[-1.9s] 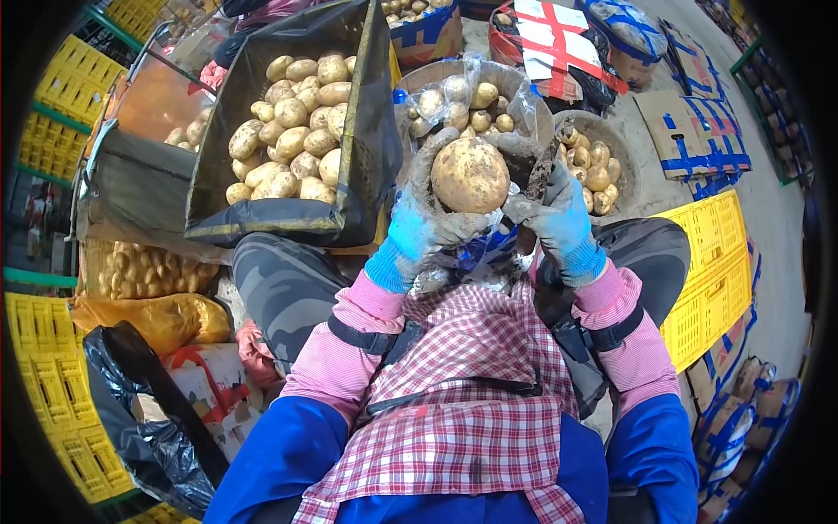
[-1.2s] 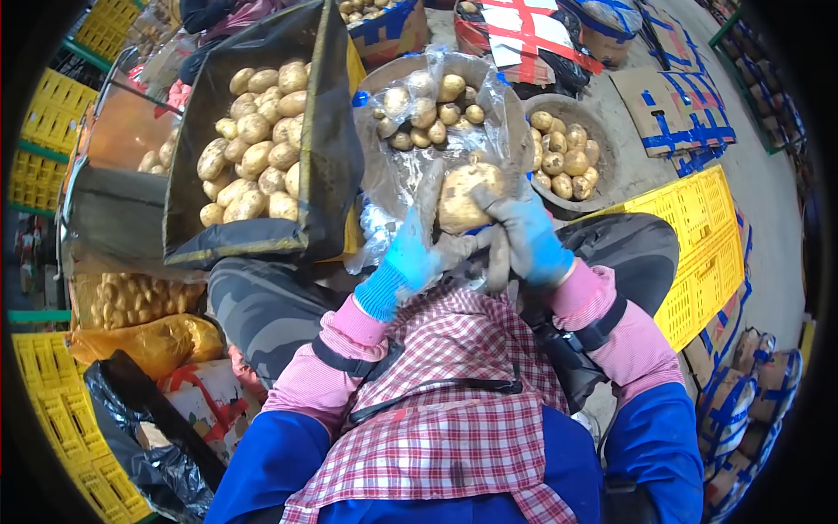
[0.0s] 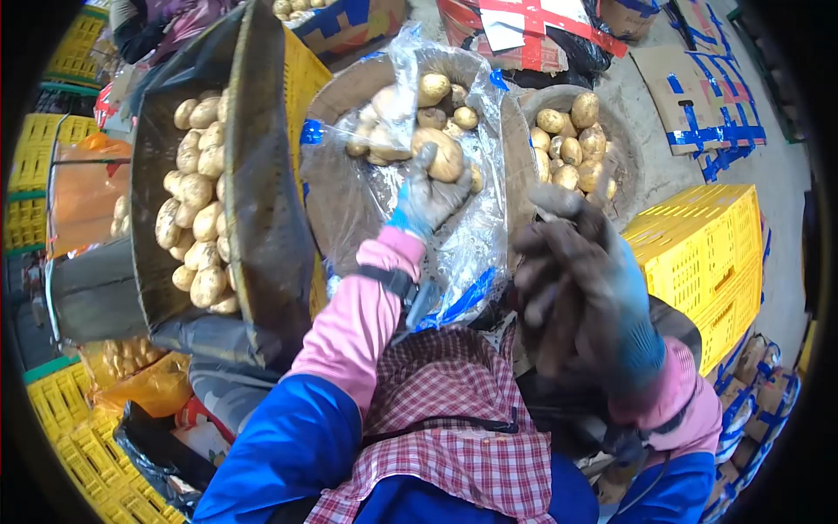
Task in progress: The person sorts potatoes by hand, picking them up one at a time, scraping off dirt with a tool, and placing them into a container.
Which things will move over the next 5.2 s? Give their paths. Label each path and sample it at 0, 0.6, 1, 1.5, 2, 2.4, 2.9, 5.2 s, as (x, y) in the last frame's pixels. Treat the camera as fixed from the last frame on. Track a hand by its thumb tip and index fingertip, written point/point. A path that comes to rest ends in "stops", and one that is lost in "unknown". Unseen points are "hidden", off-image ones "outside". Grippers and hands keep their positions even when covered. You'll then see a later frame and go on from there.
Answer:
muddy scraping knife: (580, 249) (457, 379) (407, 333) (386, 329) (411, 317) (410, 333) (413, 319) (637, 344)
large mud-caked potato: (439, 153) (397, 246) (385, 242) (380, 239) (400, 250) (396, 262) (407, 256) (199, 181)
left hand: (427, 144)/(443, 142) (376, 461)/(350, 319) (354, 415)/(311, 307) (364, 376)/(271, 341) (369, 385)/(315, 312) (373, 414)/(320, 324) (406, 357)/(343, 300) (401, 204)/(410, 192)
right hand: (560, 223)/(542, 209) (405, 405)/(410, 320) (420, 357)/(403, 293) (399, 355)/(397, 320) (430, 341)/(417, 283) (424, 366)/(403, 313) (431, 347)/(421, 299) (645, 309)/(636, 233)

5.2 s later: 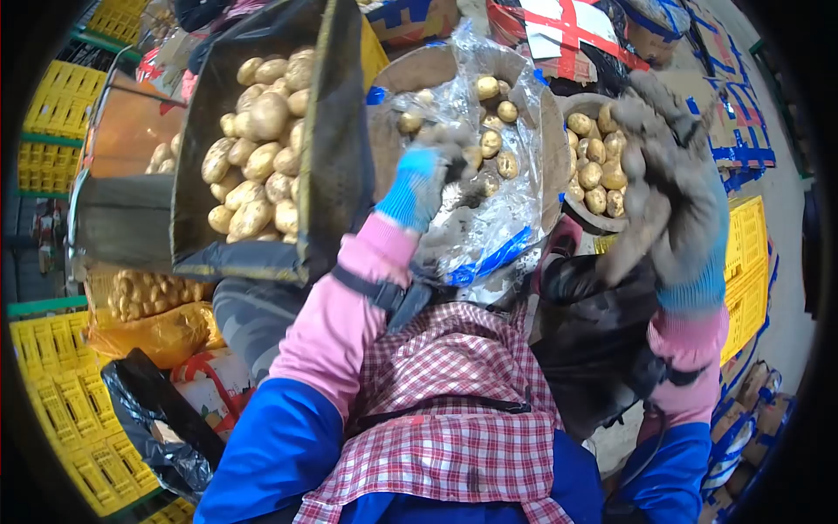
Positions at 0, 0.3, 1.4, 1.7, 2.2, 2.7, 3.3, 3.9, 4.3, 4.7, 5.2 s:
muddy scraping knife: (661, 203) (694, 187) (527, 220) (546, 230) (698, 207) (681, 185) (506, 196) (447, 215) (457, 211) (477, 268) (498, 236)
smooth yellow potato: hidden (417, 165) (450, 180) (407, 155) (272, 180) stops
oval pale potato: hidden hidden hidden hidden hidden (442, 157) (457, 166) (434, 185) (440, 191) (454, 191) (454, 183)
left hand: (459, 152)/(467, 145) (476, 172)/(460, 156) (461, 298)/(408, 176) (421, 212)/(352, 140) (442, 129)/(436, 120) (453, 155)/(449, 141) (437, 250)/(430, 143) (415, 265)/(369, 219) (418, 264)/(373, 217) (419, 299)/(370, 181) (441, 279)/(385, 195)
right hand: (659, 166)/(643, 122) (694, 184)/(652, 161) (472, 255)/(485, 190) (517, 226)/(510, 173) (697, 185)/(671, 135) (670, 170)/(653, 141) (501, 227)/(504, 155) (462, 249)/(465, 184) (462, 242)/(466, 171) (463, 229)/(436, 212) (452, 250)/(457, 191)

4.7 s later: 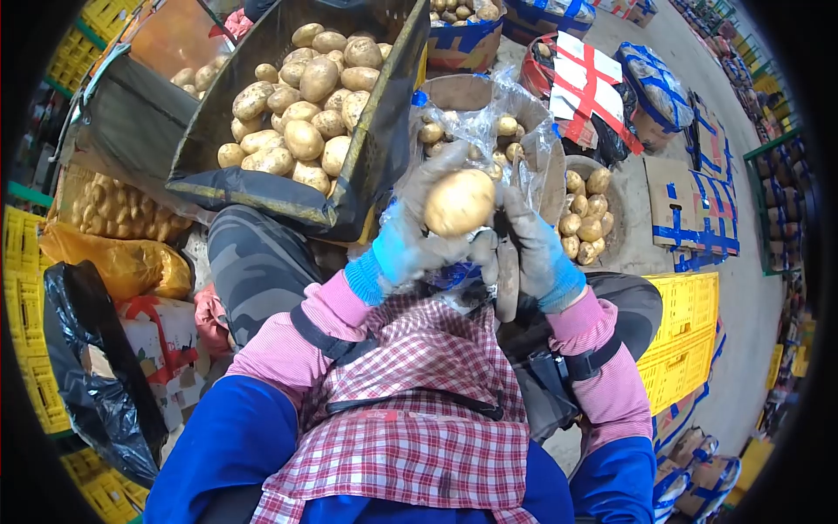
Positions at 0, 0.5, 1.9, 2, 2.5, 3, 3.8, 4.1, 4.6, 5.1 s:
muddy scraping knife: (508, 242) (529, 221) (659, 195) (643, 205) (634, 203) (588, 219) (522, 233) (521, 227) (647, 217) (645, 228)
oval pale potato: (460, 202) (460, 196) (333, 38) stops
smooth golden potato: hidden hidden hidden hidden (479, 179) (498, 186) (467, 188) (464, 195) (266, 120) (266, 120)
left hand: (475, 245)/(451, 147) (481, 242)/(453, 164) (448, 185)/(447, 184) (449, 183)/(448, 180) (503, 175)/(489, 158) (553, 224)/(537, 134) (483, 224)/(470, 155) (479, 235)/(464, 167) (483, 158)/(480, 148) (432, 157)/(428, 150)
right hand: (511, 205)/(480, 194) (495, 222)/(502, 182) (662, 195)/(648, 188) (663, 196)/(651, 188) (632, 185)/(615, 175) (567, 214)/(558, 176) (517, 213)/(488, 202) (498, 214)/(493, 180) (657, 187)/(642, 157) (685, 205)/(652, 187)

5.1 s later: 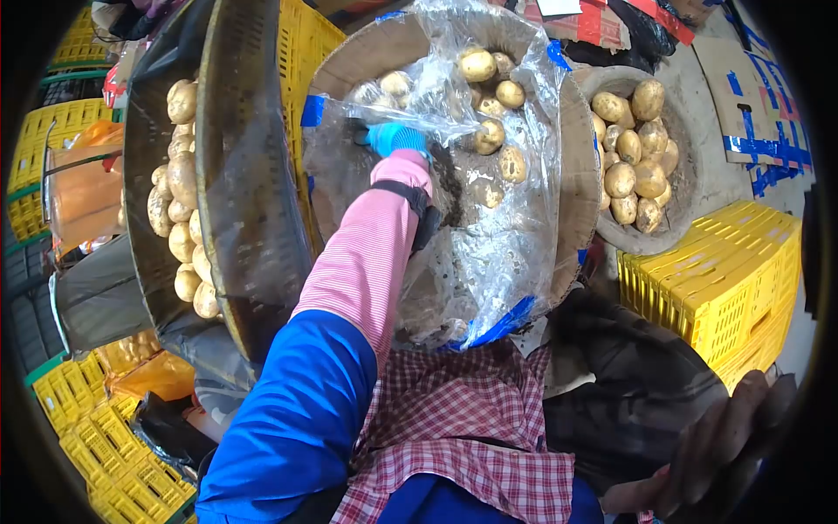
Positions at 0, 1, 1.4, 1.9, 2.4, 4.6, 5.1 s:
muddy scraping knife: (687, 478) (666, 464) (624, 435) (476, 507) (400, 454) (457, 360) hidden
large oblong potato: hidden (391, 125) (438, 140) (435, 213) (429, 234) (178, 218) (178, 218)
left hand: (406, 134)/(398, 126) (380, 120)/(384, 119) (371, 285)/(419, 202) outside/(272, 477) (344, 484)/(238, 430) unknown

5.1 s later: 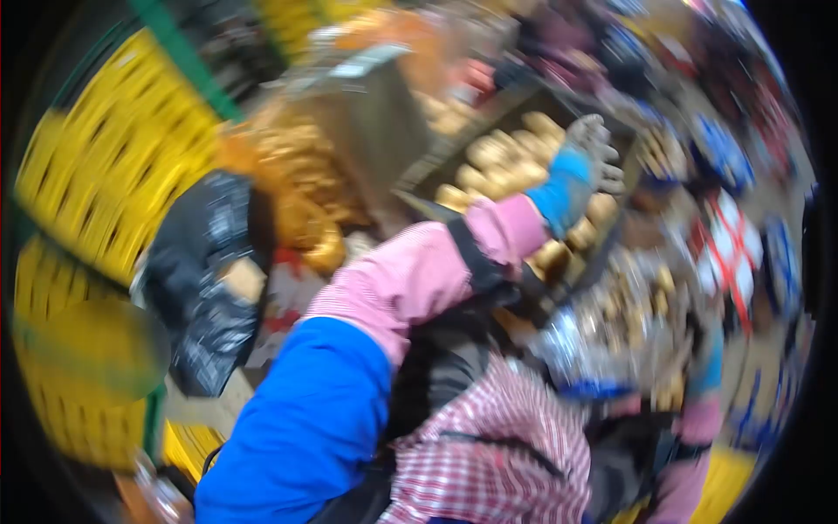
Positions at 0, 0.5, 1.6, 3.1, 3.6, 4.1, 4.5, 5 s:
muddy scraping knife: hidden hidden (631, 348) (628, 355) (630, 346) (635, 357) (636, 350) (613, 362)
mud-streaked oval potato: hidden (615, 303) (642, 323) (626, 326) (625, 324) (620, 344) (613, 341) (601, 349)
left hand: (589, 115)/(609, 139) (614, 323)/(614, 307) (643, 310)/(646, 294) (627, 351)/(636, 304) (626, 328)/(627, 305) (618, 368)/(635, 325) (614, 364)/(626, 325) (598, 358)/(619, 340)
right hand: (699, 312)/(692, 290) (749, 368)/(747, 349) (630, 361)/(648, 332) (634, 359)/(653, 334) (627, 367)/(649, 330) (628, 370)/(647, 344) (625, 370)/(648, 336) (611, 387)/(623, 361)

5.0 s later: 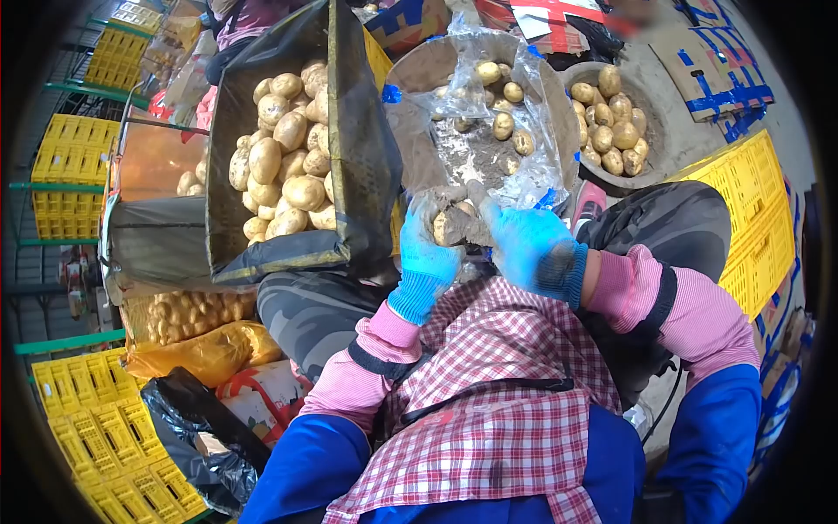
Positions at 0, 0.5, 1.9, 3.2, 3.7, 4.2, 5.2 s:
muddy scraping knife: (477, 223) (490, 231) (488, 215) (518, 211) (505, 156) (645, 84) (548, 181)
mud-streaked oval potato: (453, 223) (465, 227) (449, 193) (458, 203) (235, 198) (343, 109) hidden
left hand: (463, 230)/(460, 196) (478, 238)/(468, 203) (420, 188)/(436, 168) (487, 234)/(444, 164) (249, 200)/(255, 184) (482, 159)/(477, 162) (451, 126)/(450, 87)
right hand: (503, 247)/(489, 209) (510, 249)/(495, 200) (505, 223)/(499, 153) (491, 181)/(477, 183) (487, 193)/(470, 143) (654, 53)/(624, 54) (530, 124)/(506, 126)

